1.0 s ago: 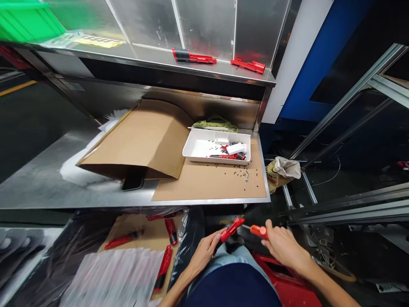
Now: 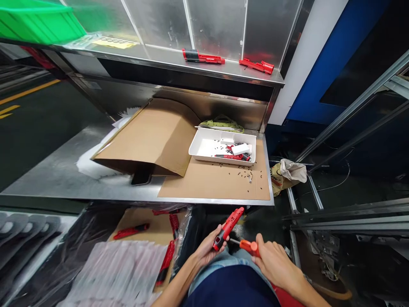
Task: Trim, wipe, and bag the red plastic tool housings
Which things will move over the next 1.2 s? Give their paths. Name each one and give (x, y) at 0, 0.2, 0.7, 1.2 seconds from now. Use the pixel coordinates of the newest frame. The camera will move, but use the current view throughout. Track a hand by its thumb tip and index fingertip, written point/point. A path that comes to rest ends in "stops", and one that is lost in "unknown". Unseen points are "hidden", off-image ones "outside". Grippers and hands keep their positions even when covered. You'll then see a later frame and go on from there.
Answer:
red and black tool housing: (228, 228) (215, 228) (208, 245) (196, 250)
orange-handled trimming knife: (248, 246) (266, 222) (259, 214) (253, 214)
left hand: (222, 226)/(228, 224) (212, 228)/(215, 222) (201, 240)/(204, 267) (187, 246)/(191, 275)
right hand: (258, 254)/(255, 240) (263, 226)/(263, 225) (250, 211)/(253, 210) (238, 224)/(242, 228)

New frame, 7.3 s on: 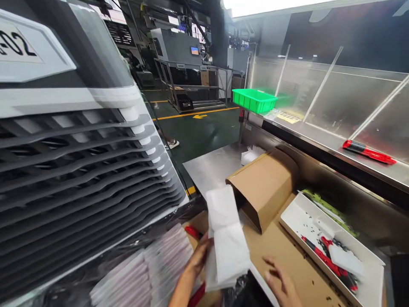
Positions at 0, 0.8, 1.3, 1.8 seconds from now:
stack of white foam sleeves: (225, 237) (310, 277) (316, 276) (317, 279)
left hand: (217, 239)/(218, 232) (307, 274)/(309, 271) (310, 279)/(314, 270) (309, 279)/(313, 275)
right hand: (266, 274)/(263, 260) (322, 285)/(323, 275) (324, 275)/(325, 286) (338, 267)/(325, 273)

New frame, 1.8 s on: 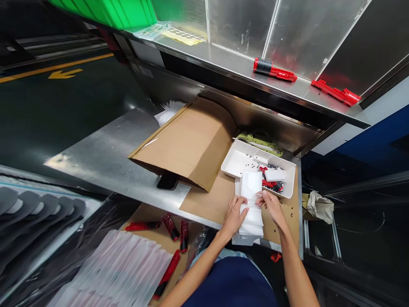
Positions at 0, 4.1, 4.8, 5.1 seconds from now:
stack of white foam sleeves: (250, 206) (139, 197) (163, 184) (163, 179)
right hand: (262, 191)/(256, 199) (128, 212)/(143, 188) (175, 226)/(167, 209) (207, 242)/(199, 230)

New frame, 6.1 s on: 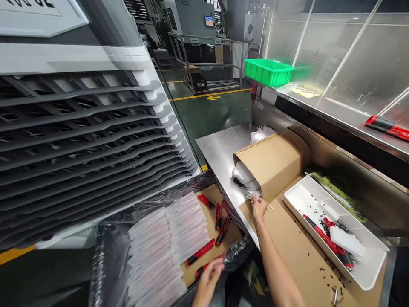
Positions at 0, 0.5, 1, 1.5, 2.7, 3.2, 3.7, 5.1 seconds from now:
red and black tool housing: (206, 201) (206, 201) (206, 201) (206, 201) (208, 218) (205, 224) (205, 224) (209, 225)
white foam sleeve: (254, 195) (256, 201) (256, 215) (200, 251) (190, 218) (200, 210) hidden (206, 222)
left hand: (224, 261)/(225, 260) (248, 194)/(253, 194) (248, 189)/(249, 188) (200, 248)/(203, 246) (185, 213)/(183, 214) (194, 217)/(194, 215) unknown
right hand: (254, 193)/(252, 195) (255, 200)/(255, 206) (250, 218)/(251, 223) (199, 241)/(201, 253) (207, 222)/(213, 217) (206, 227)/(213, 220) (203, 227)/(212, 224) (205, 223)/(218, 218)

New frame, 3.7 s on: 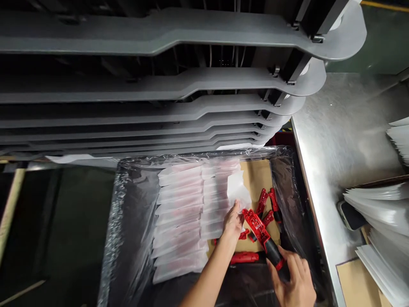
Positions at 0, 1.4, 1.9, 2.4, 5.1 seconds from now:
red and black tool housing: (244, 258) (244, 258) (244, 258) (244, 258) (246, 281)
red and black tool housing: (262, 236) (260, 229) (259, 238) (252, 183) (252, 183)
white foam sleeve: hidden (255, 221) (259, 238) (252, 183) (252, 183)
right hand: (270, 264)/(276, 251) (271, 251)/(283, 237) (268, 221)/(263, 223) (335, 249)/(332, 244) outside/(249, 305)

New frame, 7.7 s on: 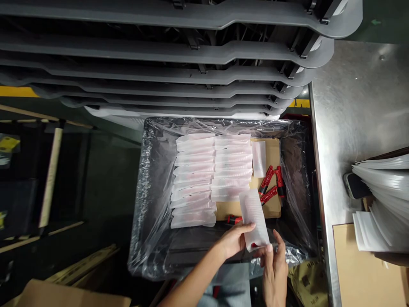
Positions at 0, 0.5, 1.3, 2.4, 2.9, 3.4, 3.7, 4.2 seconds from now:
red and black tool housing: (254, 223) (227, 168) stops
red and black tool housing: (234, 220) (234, 220) (234, 220) (234, 220) (234, 220) (234, 220) (247, 221) (256, 214)
white foam sleeve: (254, 219) (227, 168) stops
white foam sleeve: hidden hidden (363, 224) hidden (274, 249) (200, 202) (209, 203) (220, 200)
left hand: (258, 225)/(257, 226) (237, 184)/(230, 175) (369, 246)/(363, 247) (389, 241)/(393, 224) (263, 232)/(268, 250) (200, 199)/(203, 194) (210, 199)/(210, 197) (222, 194)/(220, 193)
right hand: (269, 243)/(273, 232) (289, 239)/(287, 233) (356, 240)/(346, 243) unknown

